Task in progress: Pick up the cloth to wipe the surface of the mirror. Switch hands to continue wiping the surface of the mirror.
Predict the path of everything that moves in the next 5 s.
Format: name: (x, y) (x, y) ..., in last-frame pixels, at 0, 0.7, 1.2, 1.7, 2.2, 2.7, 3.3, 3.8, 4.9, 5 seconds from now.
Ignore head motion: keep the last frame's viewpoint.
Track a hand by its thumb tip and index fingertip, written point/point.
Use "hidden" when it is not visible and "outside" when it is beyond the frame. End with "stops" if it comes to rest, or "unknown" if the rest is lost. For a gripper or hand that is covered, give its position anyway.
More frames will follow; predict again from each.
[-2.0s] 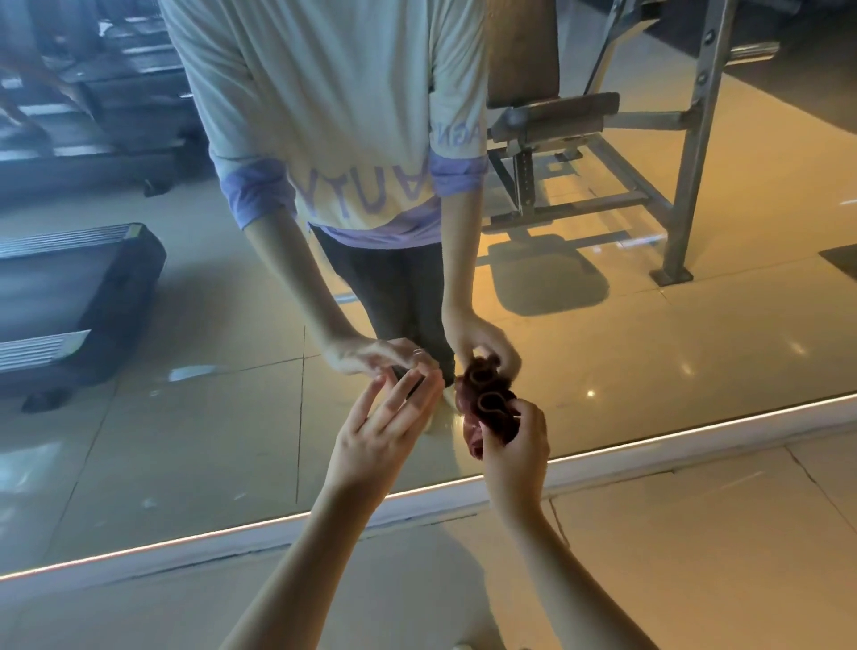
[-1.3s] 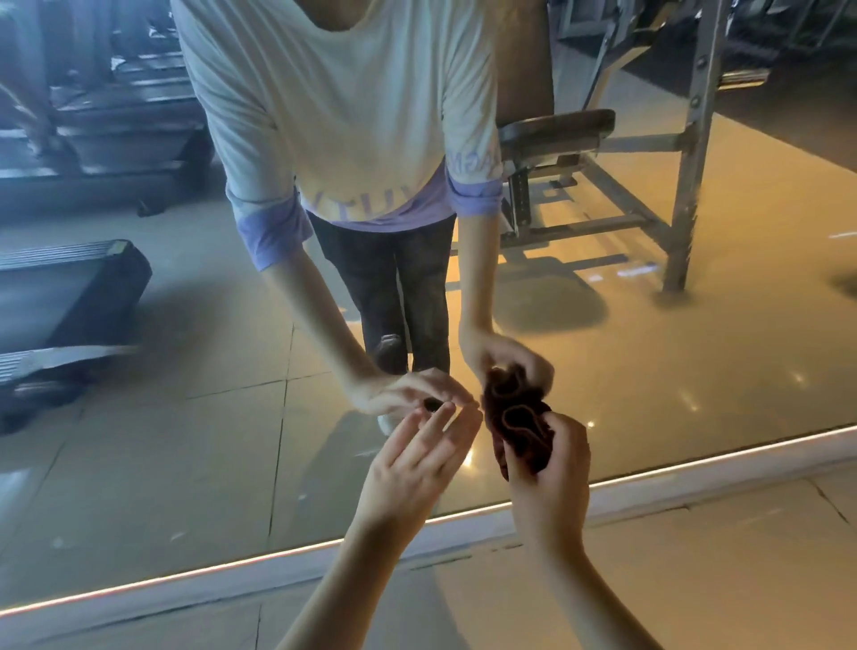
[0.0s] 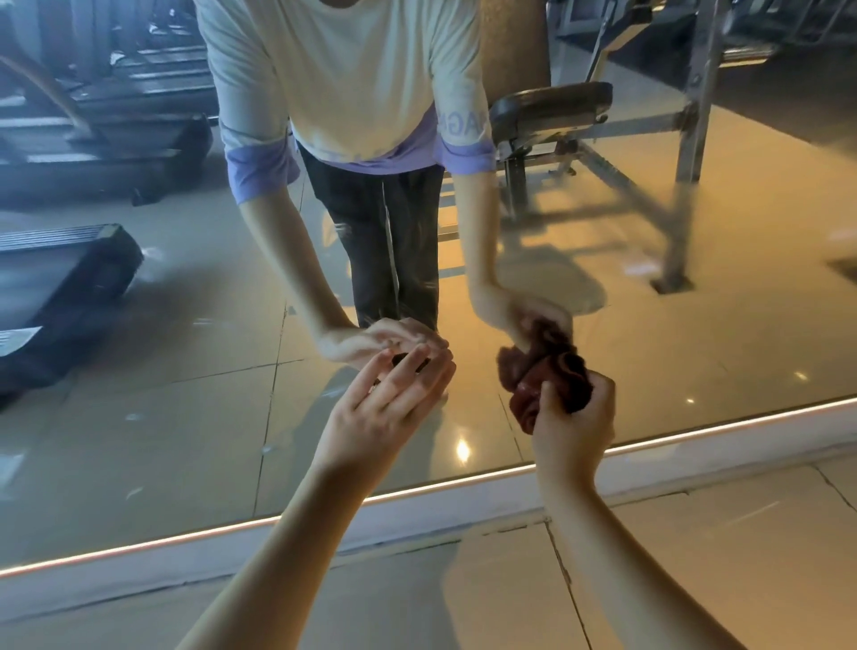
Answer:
dark red cloth: (552, 385) (542, 377) (460, 383) (389, 400) (325, 415) (322, 400) (293, 397) stops
left hand: (417, 381)/(447, 355) (351, 390)/(382, 360) (322, 397)/(337, 363) (386, 426)/(361, 381) (314, 443)/(306, 439) (337, 407)/(286, 396) (296, 419)/(282, 411) (309, 400)/(271, 381) (322, 400)/(282, 383) (319, 399)/(289, 381)
right hand: (548, 381)/(566, 367) (536, 375)/(559, 356) (457, 384)/(476, 366) (396, 409)/(389, 377) (408, 349)/(398, 335) (349, 321)/(317, 308) (357, 321)/(323, 307) stops

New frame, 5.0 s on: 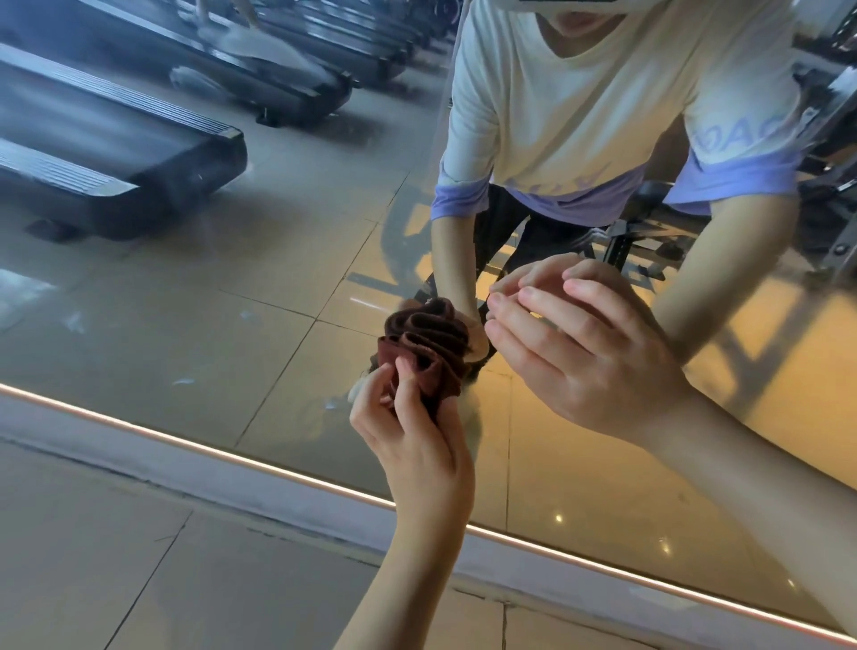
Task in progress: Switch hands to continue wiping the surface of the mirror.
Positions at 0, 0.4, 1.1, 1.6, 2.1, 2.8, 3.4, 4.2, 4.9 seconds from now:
dark red cloth: (419, 370) (427, 384) (399, 382) (452, 384) (363, 313) (298, 250) (386, 273) (321, 206) (301, 119)
left hand: (439, 388)/(412, 354) (435, 392)/(421, 372) (412, 393)/(397, 382) (458, 391)/(449, 375) (382, 325)/(358, 309) (312, 270)/(288, 257) (396, 289)/(371, 261) (338, 237)/(317, 215) (319, 142)/(289, 116)
right hand: (514, 328)/(494, 301) (518, 331)/(495, 303) (519, 329)/(495, 298) (513, 314)/(491, 300) (512, 308)/(486, 279) (520, 306)/(494, 276) (517, 306)/(483, 262) (511, 302)/(480, 262) (505, 209)/(482, 173)

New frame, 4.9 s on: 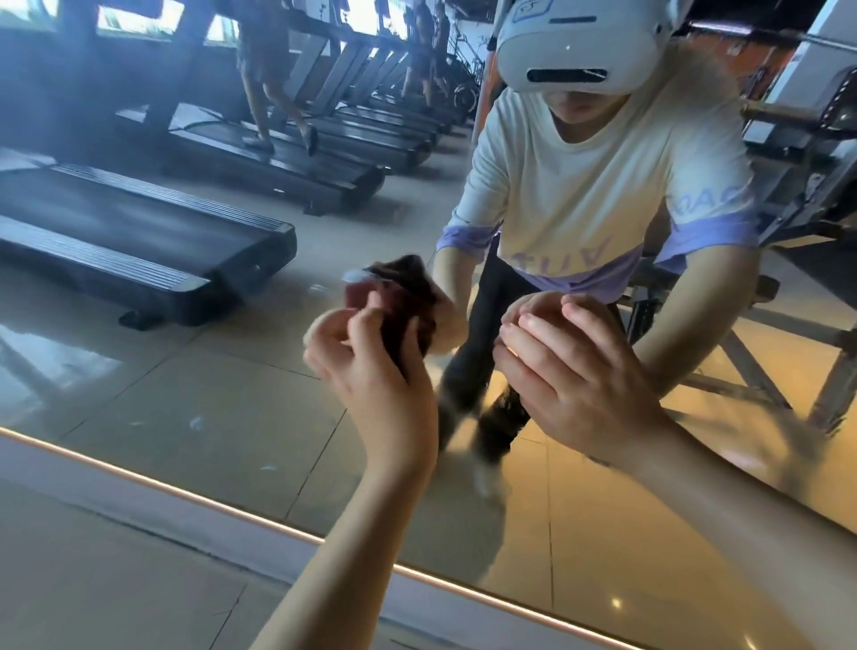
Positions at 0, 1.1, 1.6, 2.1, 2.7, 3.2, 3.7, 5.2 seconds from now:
dark red cloth: (387, 312) (366, 299) (329, 246) (405, 292) (326, 287) (301, 289) (341, 334) (386, 417)
left hand: (397, 323)/(380, 313) (381, 313)/(366, 306) (340, 261)/(321, 245) (410, 314)/(408, 290) (337, 299)/(313, 279) (314, 300)/(292, 278) (350, 350)/(338, 321) (393, 429)/(387, 407)
right hand: (522, 355)/(504, 332) (490, 311)/(472, 279) (493, 311)/(474, 280) (492, 313)/(476, 286) (492, 312)/(473, 282) (461, 305)/(440, 285) (447, 305)/(425, 283) (437, 381)/(414, 353)

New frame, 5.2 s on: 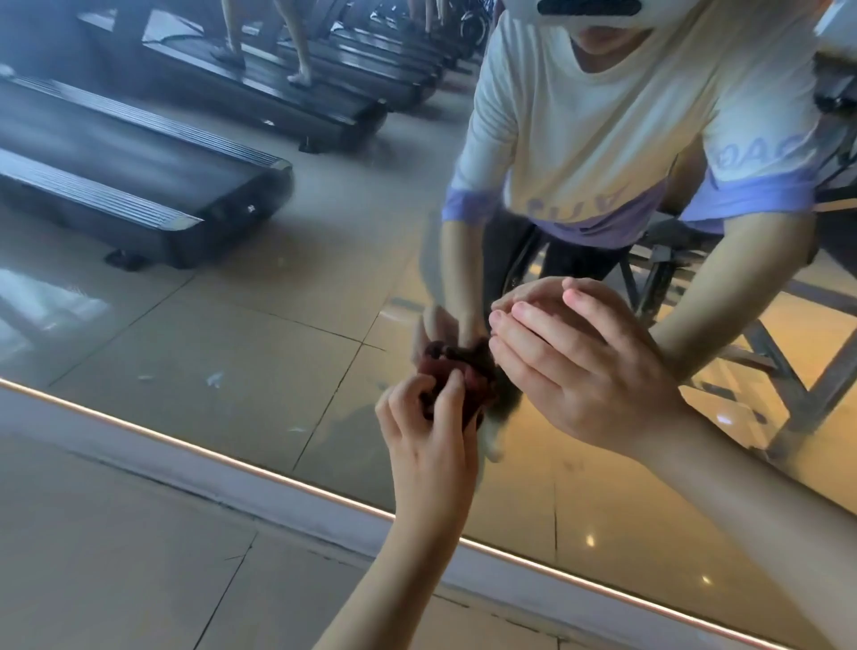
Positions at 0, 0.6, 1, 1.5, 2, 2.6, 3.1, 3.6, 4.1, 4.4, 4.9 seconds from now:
dark red cloth: (451, 386) (456, 415) (455, 420) (398, 391) (392, 416) (447, 470) (441, 471) (491, 471) (451, 470) (444, 474) (420, 465)
left hand: (457, 399)/(454, 374) (462, 428)/(464, 408) (461, 433)/(457, 412) (401, 399)/(393, 387) (386, 411)/(384, 409) (443, 470)/(447, 468) (426, 461)/(423, 463) (489, 473)/(489, 461) (445, 461)/(440, 457) (423, 465)/(420, 458) (419, 444)/(404, 465)
right hand: (522, 347)/(499, 312) (515, 380)/(491, 352) (520, 400)/(496, 372) (517, 397)/(498, 373) (515, 396)/(498, 374) (511, 399)/(496, 378) (507, 404)/(494, 388) stops

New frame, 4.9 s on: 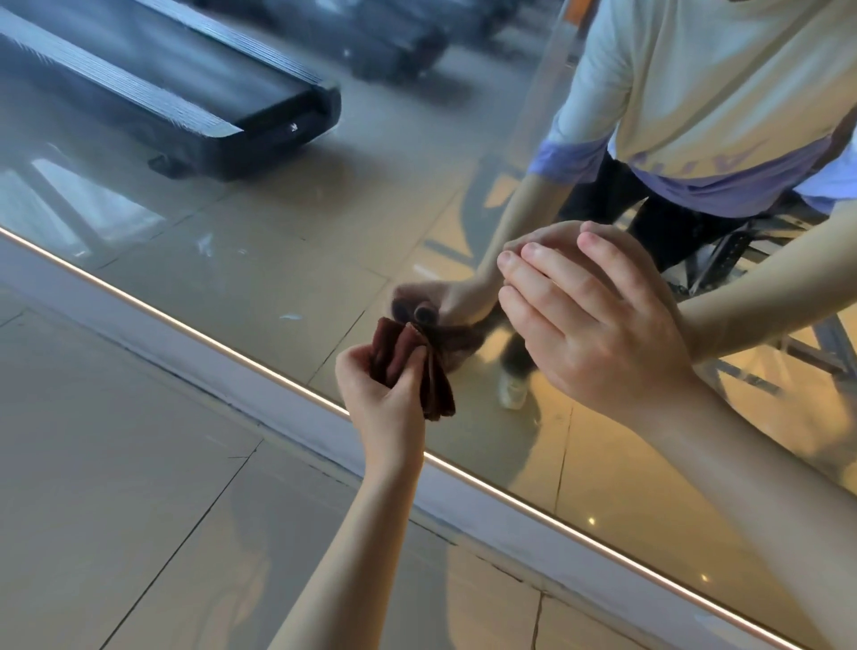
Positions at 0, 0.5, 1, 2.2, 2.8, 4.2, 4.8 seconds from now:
dark red cloth: (411, 365) (405, 365) (449, 387) (413, 362) (402, 350) (288, 316) (303, 308)
left hand: (413, 342)/(393, 361) (401, 361)/(396, 348) (441, 364)/(429, 362) (405, 349)/(387, 348) (440, 345)/(384, 315) (273, 309)/(262, 292) (299, 307)/(293, 292)
right hand: (528, 292)/(512, 274) (528, 292)/(511, 271) (529, 290)/(511, 270) (533, 290)/(513, 280) (513, 285)/(503, 282) (376, 259)/(370, 260) (379, 261)/(371, 261)

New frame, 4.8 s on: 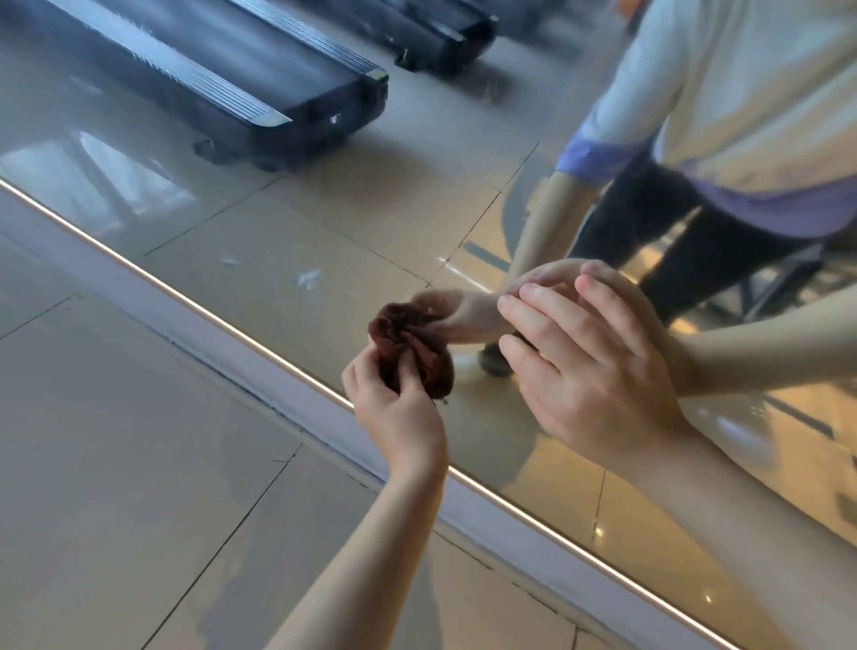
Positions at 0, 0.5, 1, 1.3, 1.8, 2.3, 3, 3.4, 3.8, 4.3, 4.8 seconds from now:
dark red cloth: (410, 357) (421, 372) (373, 330) (347, 318) (334, 304) (344, 301) (293, 265) (300, 287) (303, 269) (349, 189) (379, 131)
left hand: (403, 354)/(401, 339) (401, 362)/(401, 353) (363, 323)/(359, 311) (331, 308)/(330, 299) (322, 295)/(322, 286) (325, 281)/(326, 278) (271, 247)/(271, 244) (275, 271)/(280, 274) (283, 256)/(283, 249) (359, 198)/(349, 186) (386, 159)/(372, 138)
right hand: (527, 330)/(514, 327) (528, 333)/(515, 329) (525, 330)/(507, 321) (474, 295)/(455, 269) (459, 289)/(440, 254) (455, 290)/(439, 260) (456, 290)/(442, 278) (452, 279)/(435, 271) (452, 250)/(436, 247) (504, 206)/(477, 174) (507, 196)/(485, 166)

